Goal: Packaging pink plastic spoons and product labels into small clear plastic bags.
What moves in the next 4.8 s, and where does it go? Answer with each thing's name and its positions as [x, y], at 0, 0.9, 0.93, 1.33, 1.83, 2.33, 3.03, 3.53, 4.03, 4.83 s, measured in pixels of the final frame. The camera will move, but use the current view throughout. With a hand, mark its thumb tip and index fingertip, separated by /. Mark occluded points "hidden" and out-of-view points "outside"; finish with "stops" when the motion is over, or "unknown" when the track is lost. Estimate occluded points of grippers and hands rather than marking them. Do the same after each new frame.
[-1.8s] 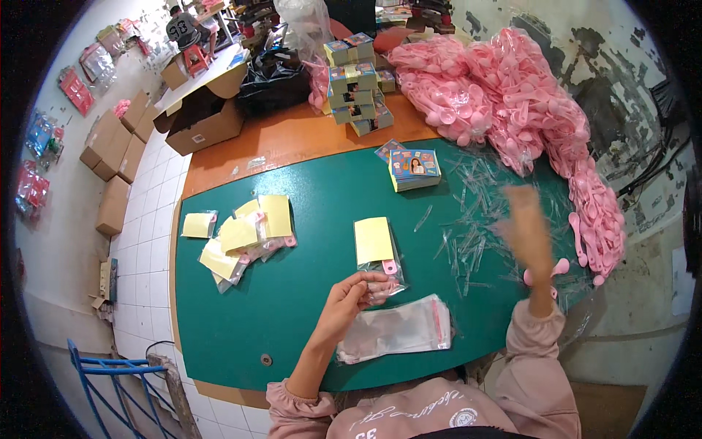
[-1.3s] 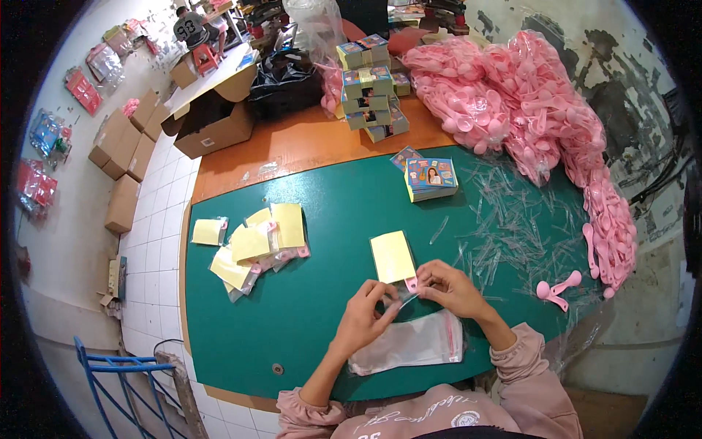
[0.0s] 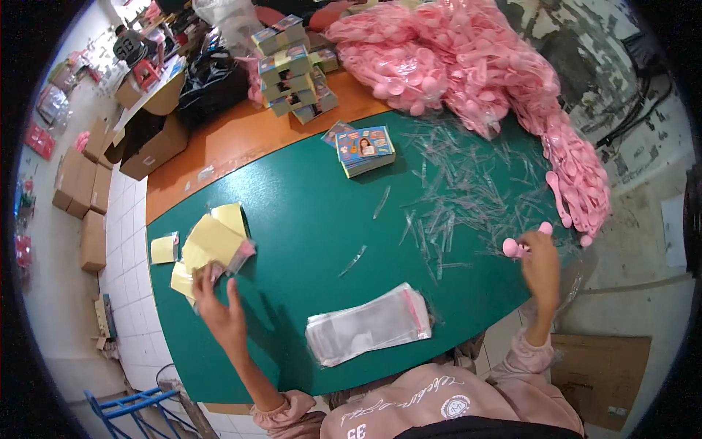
pink plastic spoon: [520, 251] [411, 272] [408, 272] [391, 282] [379, 295] [321, 294] [325, 299] [325, 307] [323, 333] [346, 297]
small clear plastic bag: [369, 324] [382, 309] [381, 309] [378, 300] [382, 290] [328, 254] [347, 266] [352, 282] [354, 304] [358, 279]
printed label card with yellow back: hidden hidden hidden hidden [361, 149] [368, 144] [358, 234] [360, 263] [360, 291] [353, 277]
left hand: [235, 279]/[220, 261] [371, 289]/[369, 283] [370, 288]/[368, 282] [367, 288]/[364, 272] [377, 285]/[381, 275] [314, 237]/[341, 238] [332, 245]/[350, 256] [350, 260]/[363, 268] [363, 278]/[371, 245] [340, 300]/[343, 263]
right hand: [520, 251]/[516, 241] [457, 247]/[457, 238] [457, 247]/[456, 238] [445, 249]/[445, 239] [413, 255]/[413, 246] [382, 143]/[386, 138] [382, 208]/[380, 196] [374, 240]/[375, 227] [381, 264]/[382, 249] [394, 268]/[400, 259]

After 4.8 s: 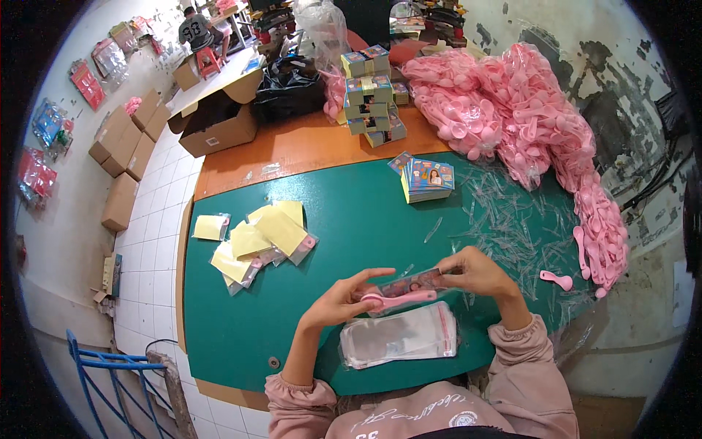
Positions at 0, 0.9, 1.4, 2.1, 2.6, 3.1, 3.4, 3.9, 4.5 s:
pink plastic spoon: [399, 299] [405, 275] [408, 264] [410, 267] [406, 277] [413, 282] [409, 284] [398, 283] hidden
small clear plastic bag: [403, 291] [394, 245] [395, 249] [401, 252] [398, 262] [394, 263] [391, 263] [382, 262] [226, 240]
printed label card with yellow back: [401, 286] [393, 234] [393, 238] [400, 239] [397, 248] [391, 257] [389, 257] [381, 257] [224, 237]
left hand: [381, 308]/[389, 275] [379, 276]/[368, 257] [385, 291]/[377, 262] [384, 285]/[389, 274] [383, 291]/[383, 280] [393, 299]/[387, 295] [387, 292]/[378, 290] [374, 289]/[366, 264] [414, 318]/[413, 306]
right hand: [435, 287]/[441, 280] [406, 291]/[402, 273] [397, 304]/[399, 295] [494, 222]/[495, 209] [416, 287]/[416, 277] [417, 282]/[418, 282] [418, 279]/[421, 275] [424, 275]/[420, 260] [557, 266]/[557, 258]

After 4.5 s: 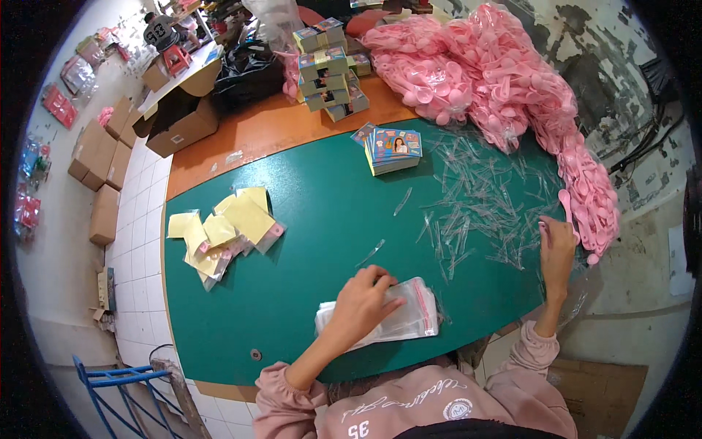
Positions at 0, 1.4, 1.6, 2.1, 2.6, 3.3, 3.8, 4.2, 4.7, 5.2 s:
pink plastic spoon: hidden [408, 275] [408, 259] [351, 278] [347, 283] [359, 293] [373, 258] [362, 210] [367, 225] [372, 239]
small clear plastic bag: [382, 313] [392, 282] [395, 268] [357, 250] [350, 265] [368, 279] [368, 253] [365, 212] [352, 223] [352, 224]
printed label card with yellow back: hidden hidden [392, 145] [404, 143] [385, 196] [379, 263] [361, 248] [357, 207] [345, 212] [346, 215]
left hand: [392, 296]/[389, 283] [390, 277]/[395, 262] [381, 273]/[396, 273] [340, 237]/[363, 233] [344, 241]/[364, 239] [365, 261]/[376, 267] [348, 271]/[346, 246] [338, 246]/[323, 224] [338, 265]/[324, 238] [345, 262]/[341, 235]
right hand: [543, 232]/[542, 223] [430, 249]/[433, 238] [429, 234]/[436, 227] [421, 134]/[430, 128] [416, 177]/[413, 168] [399, 245]/[396, 231] [391, 237]/[395, 230] [381, 225]/[382, 214] [359, 271]/[356, 259] [356, 278]/[356, 269]

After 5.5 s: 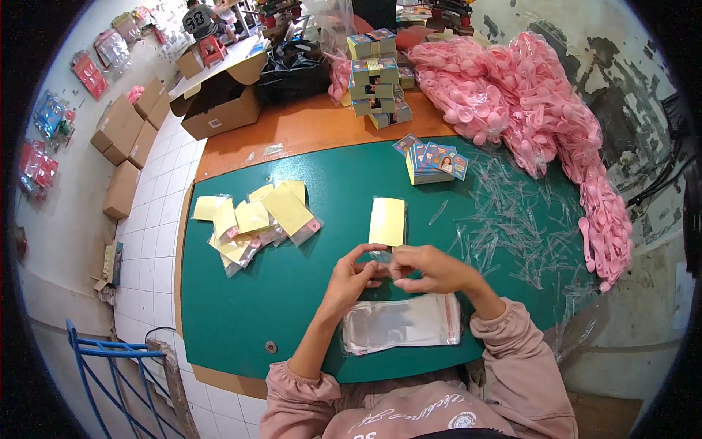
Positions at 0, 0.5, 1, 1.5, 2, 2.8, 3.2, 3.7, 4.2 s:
pink plastic spoon: [400, 250] [396, 252] [403, 256] [409, 259] [405, 260] [403, 261] [323, 227] hidden hidden
small clear plastic bag: [387, 230] [383, 233] [390, 235] [392, 239] [387, 239] [389, 240] [298, 210] [214, 198] [214, 198]
printed label card with yellow back: [386, 222] [382, 224] [390, 230] [390, 235] [386, 233] [388, 234] [294, 207] [213, 200] [213, 200]
pink plastic spoon: [587, 241] [587, 241] [587, 241] [587, 241] [587, 241] [587, 241] [587, 241] [580, 233] [506, 227]
small clear plastic bag: hidden hidden hidden hidden hidden hidden [396, 322] [406, 322] [410, 280]
left hand: [378, 263]/[385, 248] [375, 261]/[387, 255] [386, 264]/[386, 255] [386, 259]/[382, 266] [381, 258]/[374, 257] [376, 257]/[370, 242] [299, 238]/[290, 219] [412, 304]/[413, 288] [400, 275]/[394, 273]
right hand: [402, 284]/[405, 275] [451, 241]/[447, 220] [409, 263]/[410, 256] [407, 253]/[413, 253] [408, 250]/[413, 246] [408, 257]/[407, 239] [468, 239]/[465, 226] [581, 248]/[584, 246] [528, 220]/[528, 206]

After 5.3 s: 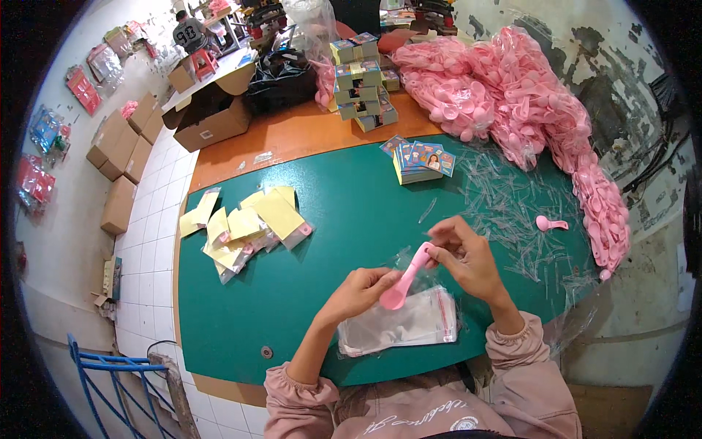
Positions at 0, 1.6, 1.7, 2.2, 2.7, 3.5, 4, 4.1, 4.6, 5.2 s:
pink plastic spoon: [408, 277] [366, 283] [367, 284] [374, 297] [394, 278] hidden hidden hidden [385, 256] [388, 254]
small clear plastic bag: [401, 277] [376, 266] [377, 268] [385, 280] [398, 266] [375, 239] stops
printed label card with yellow back: [437, 160] [414, 209] [410, 218] [392, 270] [392, 261] [372, 230] stops
left hand: [395, 277]/[399, 281] [364, 240]/[378, 241] [368, 242]/[380, 243] [389, 260]/[382, 221] [367, 281]/[363, 239] [373, 277]/[364, 246] [370, 277]/[350, 241] [369, 278]/[348, 242] [366, 274]/[342, 240] [364, 275]/[348, 246]
right hand: [431, 249]/[428, 242] [437, 201]/[430, 192] [441, 200]/[434, 190] [406, 260]/[401, 248] [416, 257]/[420, 252] [386, 290]/[383, 278] [385, 287]/[383, 278] [384, 288]/[382, 279] [384, 298]/[382, 289] [381, 290]/[379, 284]

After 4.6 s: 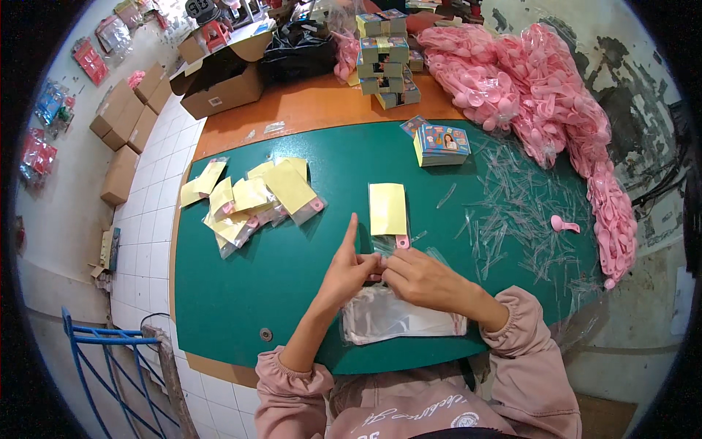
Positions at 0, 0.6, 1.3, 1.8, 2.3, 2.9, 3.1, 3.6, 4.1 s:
pink plastic spoon: [401, 240] [404, 238] [402, 235] [404, 232] [405, 235] [404, 242] [404, 243] [329, 209] [291, 192]
small clear plastic bag: [388, 219] [389, 218] [388, 217] [389, 215] [389, 216] [387, 218] [386, 220] [303, 187] [265, 198]
printed label card with yellow back: [387, 209] [388, 208] [388, 206] [388, 205] [388, 208] [387, 212] [386, 213] [299, 183] [259, 197]
pink plastic spoon: [564, 225] [564, 225] [564, 225] [564, 225] [564, 225] [564, 225] [564, 225] [564, 225] [560, 206]
small clear plastic bag: hidden hidden hidden hidden hidden [400, 276] [400, 276] [400, 276] [420, 267]
left hand: [378, 257]/[354, 219] [376, 258]/[360, 226] [377, 254]/[359, 219] [376, 244]/[388, 238] [381, 253]/[380, 240] [381, 243]/[369, 235] [377, 242]/[365, 235] [309, 218]/[300, 198] [404, 268]/[401, 241]
right hand: [396, 284]/[395, 275] [394, 276]/[392, 269] [397, 274]/[398, 267] [431, 236]/[428, 216] [410, 245]/[411, 239] [409, 234]/[415, 231] [409, 236]/[414, 232] [506, 196]/[500, 186] [573, 214]/[574, 211]

